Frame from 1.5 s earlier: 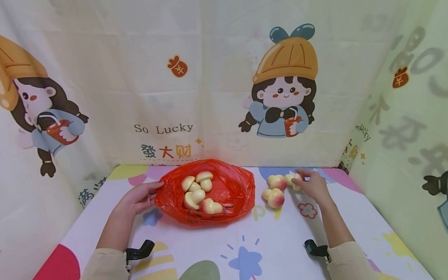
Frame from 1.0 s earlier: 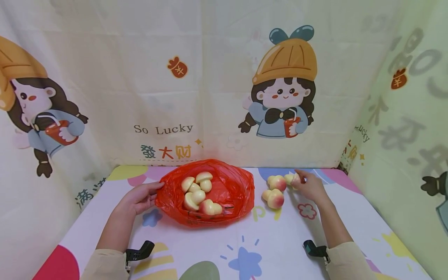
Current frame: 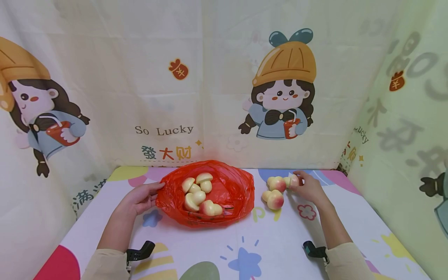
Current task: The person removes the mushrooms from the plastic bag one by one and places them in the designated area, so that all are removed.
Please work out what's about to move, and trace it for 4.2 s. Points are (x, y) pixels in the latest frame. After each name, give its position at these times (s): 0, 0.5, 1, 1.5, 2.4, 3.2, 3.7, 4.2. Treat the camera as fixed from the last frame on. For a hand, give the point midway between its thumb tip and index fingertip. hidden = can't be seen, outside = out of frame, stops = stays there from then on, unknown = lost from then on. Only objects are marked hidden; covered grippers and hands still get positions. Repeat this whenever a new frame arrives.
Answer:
right hand: (294, 182) (294, 179) (296, 168) (290, 164) (254, 176) (214, 197) (206, 206) (205, 210)

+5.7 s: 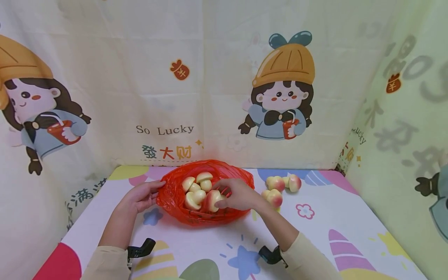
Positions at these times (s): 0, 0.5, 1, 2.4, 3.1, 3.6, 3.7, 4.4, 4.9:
cream toy mushroom with pink-topped cap: (216, 201) (222, 195) (235, 188) (277, 180) (290, 182) (291, 186) (291, 187) (291, 192) (291, 194)
right hand: (212, 200) (220, 194) (233, 188) (278, 179) (292, 181) (293, 185) (293, 185) (293, 192) (293, 194)

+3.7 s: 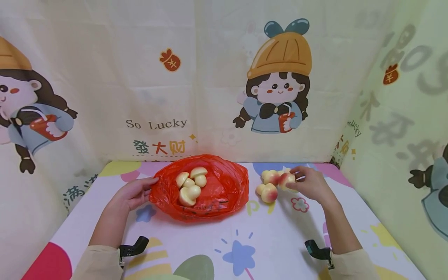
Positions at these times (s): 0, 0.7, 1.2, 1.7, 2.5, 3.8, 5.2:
cream toy mushroom with pink-topped cap: (287, 182) (286, 187) (286, 189) (287, 190) (288, 190) hidden (289, 191)
right hand: (289, 180) (289, 187) (289, 189) (289, 188) (291, 184) (248, 172) (191, 191)

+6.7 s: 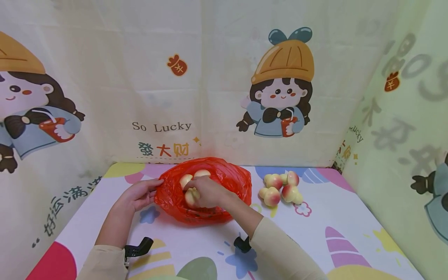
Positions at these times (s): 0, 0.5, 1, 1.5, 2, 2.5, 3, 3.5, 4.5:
cream toy mushroom with pink-topped cap: (192, 197) (193, 197) (194, 197) (196, 196) (204, 193) (216, 190) (230, 192) (242, 195) (260, 200)
right hand: (186, 198) (186, 199) (188, 199) (190, 198) (197, 193) (211, 191) (224, 193) (237, 195) (257, 203)

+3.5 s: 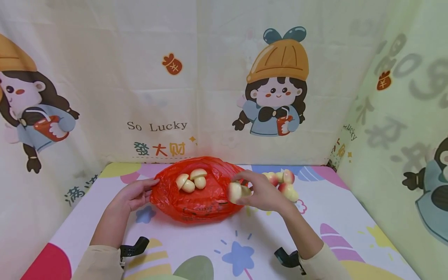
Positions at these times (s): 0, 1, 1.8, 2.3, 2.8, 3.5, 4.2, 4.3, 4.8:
cream toy mushroom with pink-topped cap: (238, 193) (256, 198) (261, 204) (262, 206) (262, 208) stops
right hand: (233, 193) (252, 201) (260, 207) (260, 209) (261, 212) (262, 211) stops

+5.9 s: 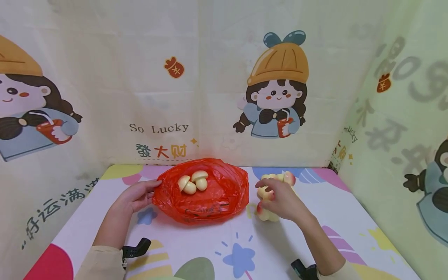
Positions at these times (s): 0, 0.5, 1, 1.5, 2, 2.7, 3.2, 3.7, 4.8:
right hand: (258, 197) (238, 185) (219, 173) (211, 170) (202, 171) (196, 176) (194, 178) (194, 179) (198, 180)

